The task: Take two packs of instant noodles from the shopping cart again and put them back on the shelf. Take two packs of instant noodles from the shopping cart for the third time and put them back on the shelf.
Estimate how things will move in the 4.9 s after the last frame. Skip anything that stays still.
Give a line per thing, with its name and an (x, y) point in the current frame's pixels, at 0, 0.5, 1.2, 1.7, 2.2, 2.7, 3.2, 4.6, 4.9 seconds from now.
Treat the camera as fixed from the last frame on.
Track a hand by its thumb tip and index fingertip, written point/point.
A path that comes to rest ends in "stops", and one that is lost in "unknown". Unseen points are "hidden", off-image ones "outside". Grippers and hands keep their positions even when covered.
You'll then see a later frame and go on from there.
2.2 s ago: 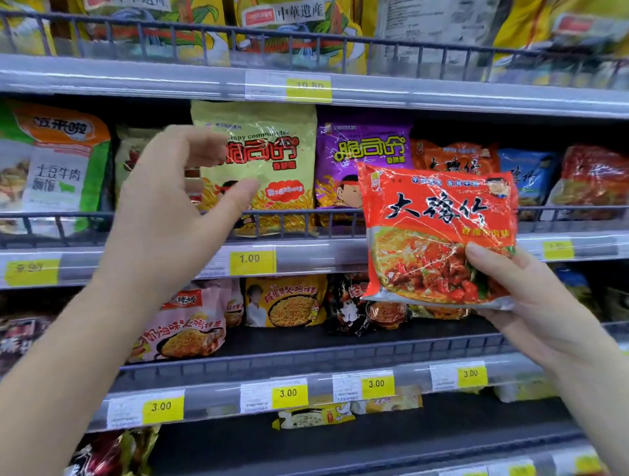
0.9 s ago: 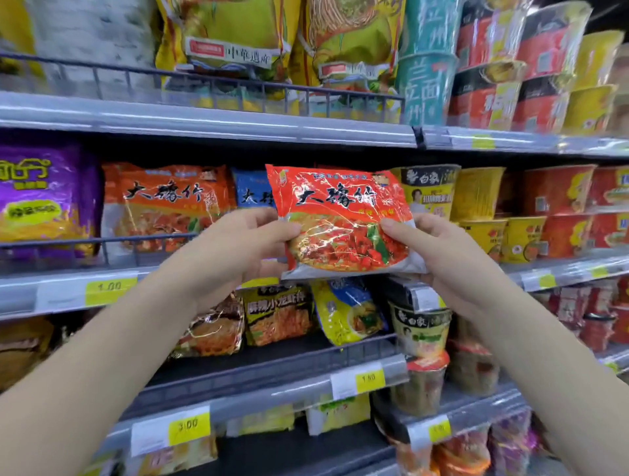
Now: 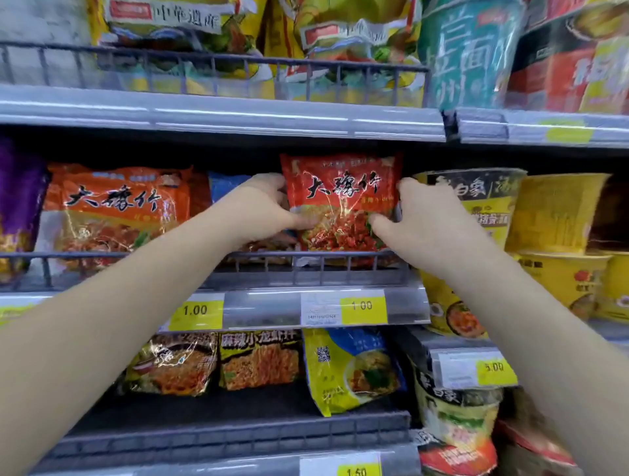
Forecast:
red instant noodle pack: (341, 206) (353, 217) (353, 219) (347, 221) (347, 221) hidden hidden hidden hidden
left hand: (318, 225)/(308, 202) (326, 235)/(310, 206) (330, 233)/(308, 201) (299, 224)/(282, 191) (135, 271)/(118, 213) unknown
right hand: (371, 211)/(401, 217) (383, 221)/(409, 247) (374, 229)/(403, 257) (337, 229)/(334, 209) (174, 271)/(176, 226) unknown

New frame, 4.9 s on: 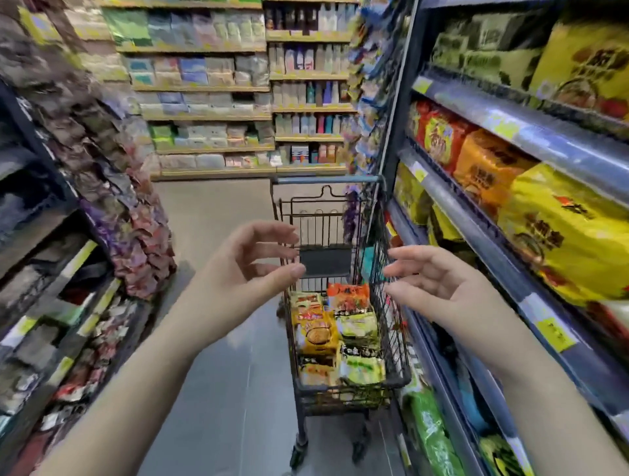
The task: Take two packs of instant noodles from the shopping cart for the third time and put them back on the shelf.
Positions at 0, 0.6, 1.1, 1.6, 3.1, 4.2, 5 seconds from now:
orange instant noodle pack: (348, 297) (348, 297) (348, 297) (348, 297) (346, 286) (361, 266) (364, 266)
left hand: (299, 268)/(292, 233) (302, 219)/(297, 211) (310, 234)/(302, 233) (316, 263)/(312, 258) (318, 265)/(315, 261) (311, 305)/(299, 304) (317, 304)/(306, 305)
right hand: (394, 291)/(391, 257) (349, 223)/(350, 210) (352, 229)/(352, 224) (351, 275)/(361, 275) (343, 288)/(358, 288) (362, 269)/(370, 269) (364, 270)/(373, 270)

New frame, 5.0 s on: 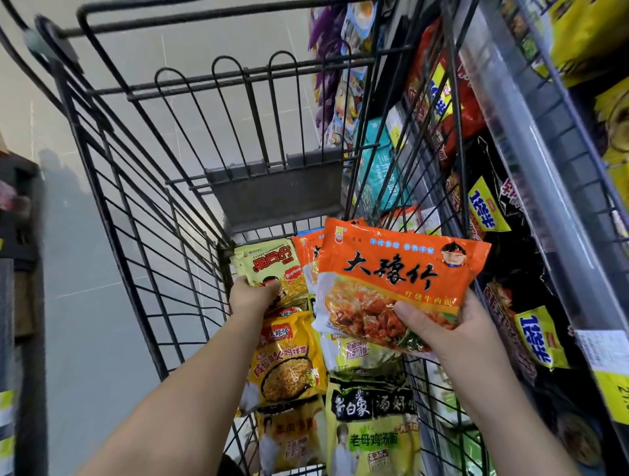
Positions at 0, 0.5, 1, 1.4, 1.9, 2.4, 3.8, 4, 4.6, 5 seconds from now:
orange instant noodle pack: (396, 285) (395, 273) (483, 213) hidden hidden hidden hidden hidden hidden hidden
light green crispy noodle pack: (271, 272) (269, 261) (138, 176) hidden hidden hidden hidden hidden hidden hidden
left hand: (279, 283)/(258, 281) (267, 272)/(255, 266) (139, 208)/(115, 190) unknown
right hand: (400, 309)/(417, 277) (399, 291)/(421, 257) (536, 266)/(519, 180) unknown

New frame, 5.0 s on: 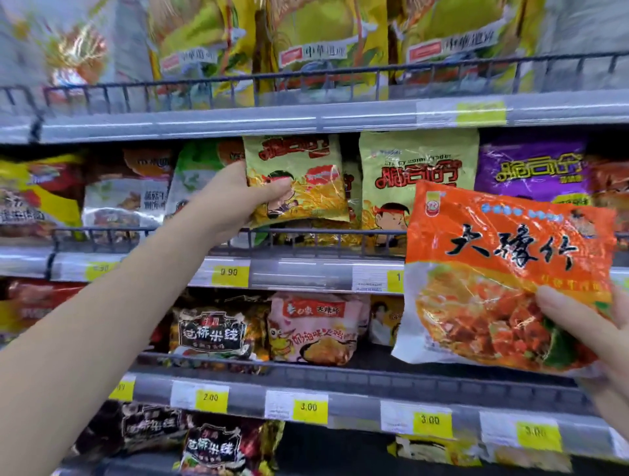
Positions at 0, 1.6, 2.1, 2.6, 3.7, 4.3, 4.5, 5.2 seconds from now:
orange instant noodle pack: hidden (514, 309) (512, 313) (622, 335) outside outside outside outside

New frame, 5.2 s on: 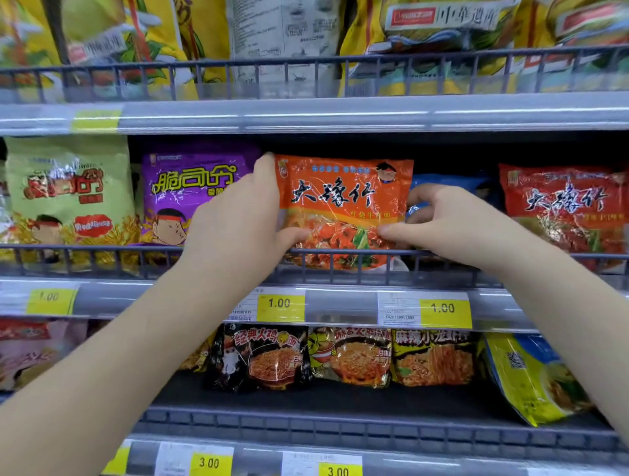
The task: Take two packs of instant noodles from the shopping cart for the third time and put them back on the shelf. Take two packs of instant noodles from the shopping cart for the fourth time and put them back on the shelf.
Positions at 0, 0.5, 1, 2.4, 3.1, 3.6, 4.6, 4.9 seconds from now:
left hand: (313, 227)/(271, 156) (314, 228)/(277, 173) (291, 228)/(263, 182) unknown
right hand: (374, 227)/(402, 217) (371, 227)/(398, 207) (382, 214)/(409, 198) unknown

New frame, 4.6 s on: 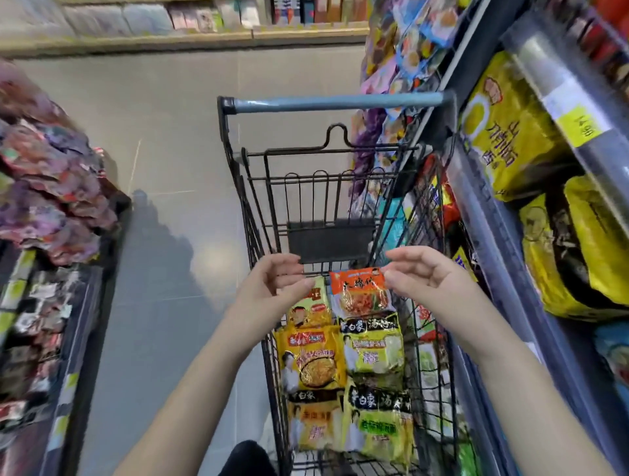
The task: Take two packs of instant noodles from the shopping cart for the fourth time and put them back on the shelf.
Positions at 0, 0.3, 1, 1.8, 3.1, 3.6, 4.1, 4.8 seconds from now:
light green crispy noodle pack: (309, 304) (309, 304) (307, 300) (312, 300) (310, 267) (297, 275) (295, 274) (298, 259)
orange instant noodle pack: (360, 292) (360, 292) (360, 292) (360, 292) (362, 291) (358, 290) (355, 292) (357, 275)
left hand: (312, 283)/(301, 260) (325, 290)/(306, 276) (307, 307)/(290, 303) (314, 306)/(293, 304) (301, 266)/(298, 264) (287, 280)/(287, 275) (286, 282)/(285, 274) (296, 262)/(288, 261)
right hand: (388, 278)/(385, 255) (394, 273)/(390, 257) (425, 296)/(411, 284) (406, 282)/(399, 273) (358, 292)/(377, 294) (353, 297)/(390, 286) (348, 298)/(381, 292) (358, 275)/(368, 271)

